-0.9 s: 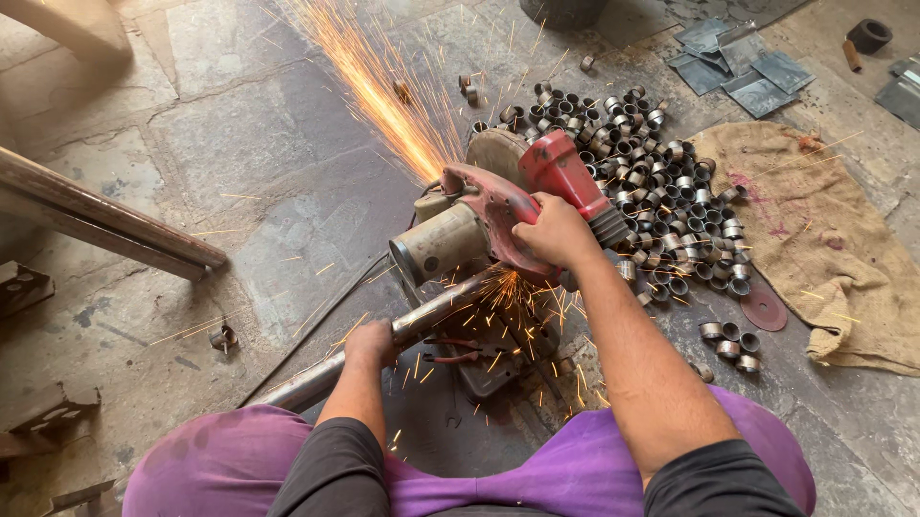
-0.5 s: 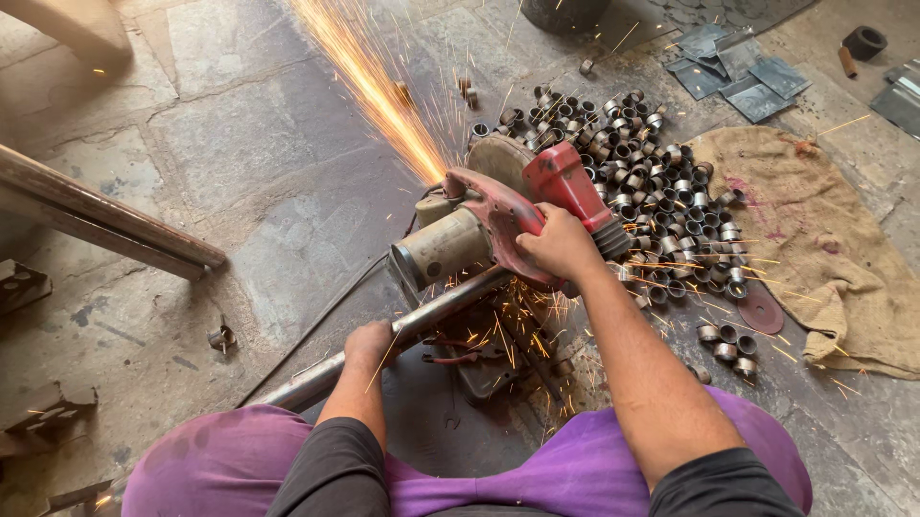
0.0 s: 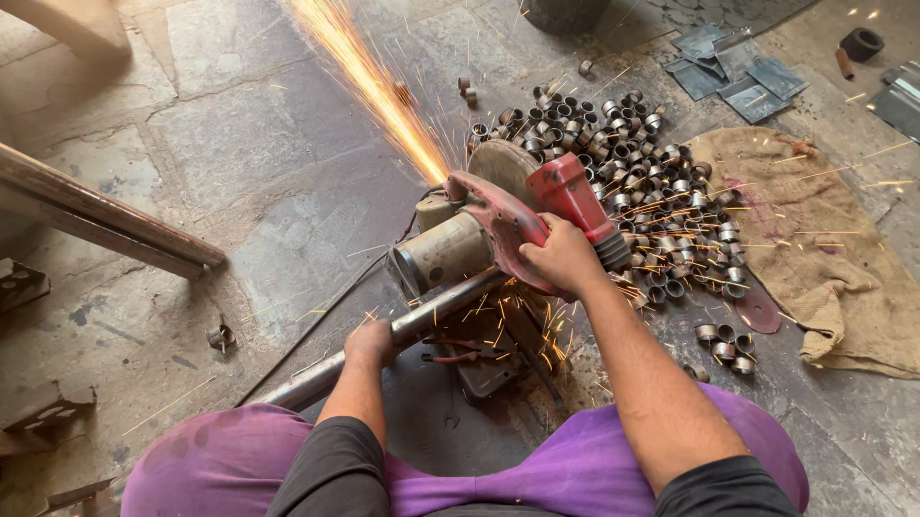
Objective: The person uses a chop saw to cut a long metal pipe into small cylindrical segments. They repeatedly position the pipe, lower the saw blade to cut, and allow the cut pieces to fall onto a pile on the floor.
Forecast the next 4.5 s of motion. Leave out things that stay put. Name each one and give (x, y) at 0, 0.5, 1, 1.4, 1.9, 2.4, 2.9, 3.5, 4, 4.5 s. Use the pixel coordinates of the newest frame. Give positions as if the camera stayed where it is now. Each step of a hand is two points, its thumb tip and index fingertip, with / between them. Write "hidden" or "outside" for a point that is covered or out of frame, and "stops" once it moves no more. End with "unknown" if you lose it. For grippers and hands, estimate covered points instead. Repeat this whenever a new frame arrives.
red chop saw: (505, 230) (504, 232) (506, 236) (508, 239) (508, 240) (511, 243) (502, 203) (498, 185) stops
left hand: (395, 351)/(386, 335) (393, 349)/(385, 332) (395, 350)/(386, 332) (397, 352)/(385, 330) (398, 353)/(387, 330) (398, 349)/(389, 328) (389, 355)/(387, 332) (388, 361)/(396, 335) (400, 369)/(415, 341) (399, 364)/(398, 328)
right hand: (523, 249)/(531, 224) (524, 255)/(531, 229) (526, 261)/(533, 235) (527, 264)/(535, 239) (529, 266)/(536, 241) (535, 275)/(547, 246) (516, 204)/(521, 192) (503, 172)/(508, 168) stops

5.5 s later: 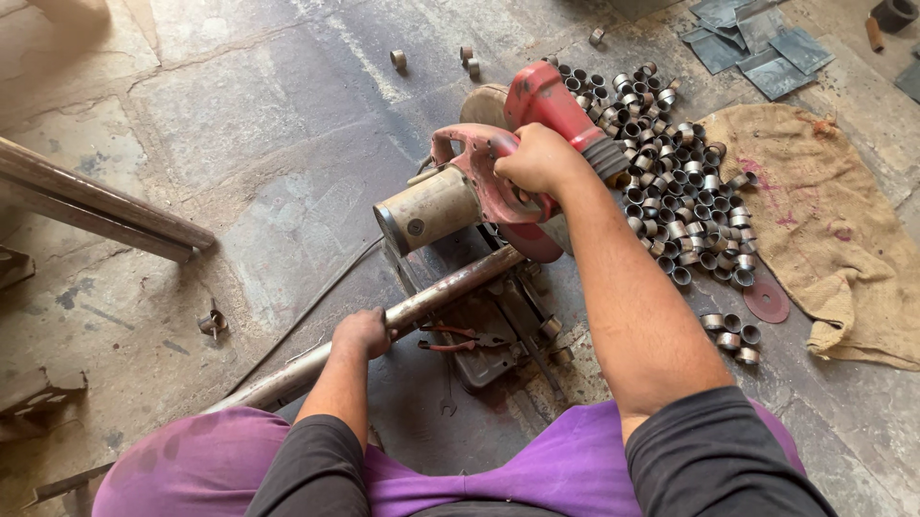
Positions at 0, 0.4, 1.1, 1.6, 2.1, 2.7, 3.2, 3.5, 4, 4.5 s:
long metal pipe: (348, 345) (347, 341) (347, 336) (347, 338) (349, 337) (349, 337) (349, 334) (350, 333) (349, 330) (352, 325)
red chop saw: (492, 178) (496, 186) (500, 192) (500, 196) (503, 196) (504, 200) (505, 203) stops
left hand: (396, 332)/(380, 318) (394, 328)/(379, 313) (393, 328)/(379, 310) (388, 330)/(379, 311) (396, 329)/(381, 314) (397, 328)/(382, 306) (396, 326)/(382, 310) (395, 327)/(382, 310) (393, 325)/(381, 308) (398, 321)/(383, 300)
right hand: (505, 170)/(508, 168) (513, 185)/(513, 175) (515, 195)/(517, 180) (516, 199)/(520, 184) (520, 201)/(526, 182) (520, 207)/(528, 188) (521, 213)/(529, 189) (521, 219)/(530, 193) (522, 226)/(533, 199) (528, 232)/(539, 204)

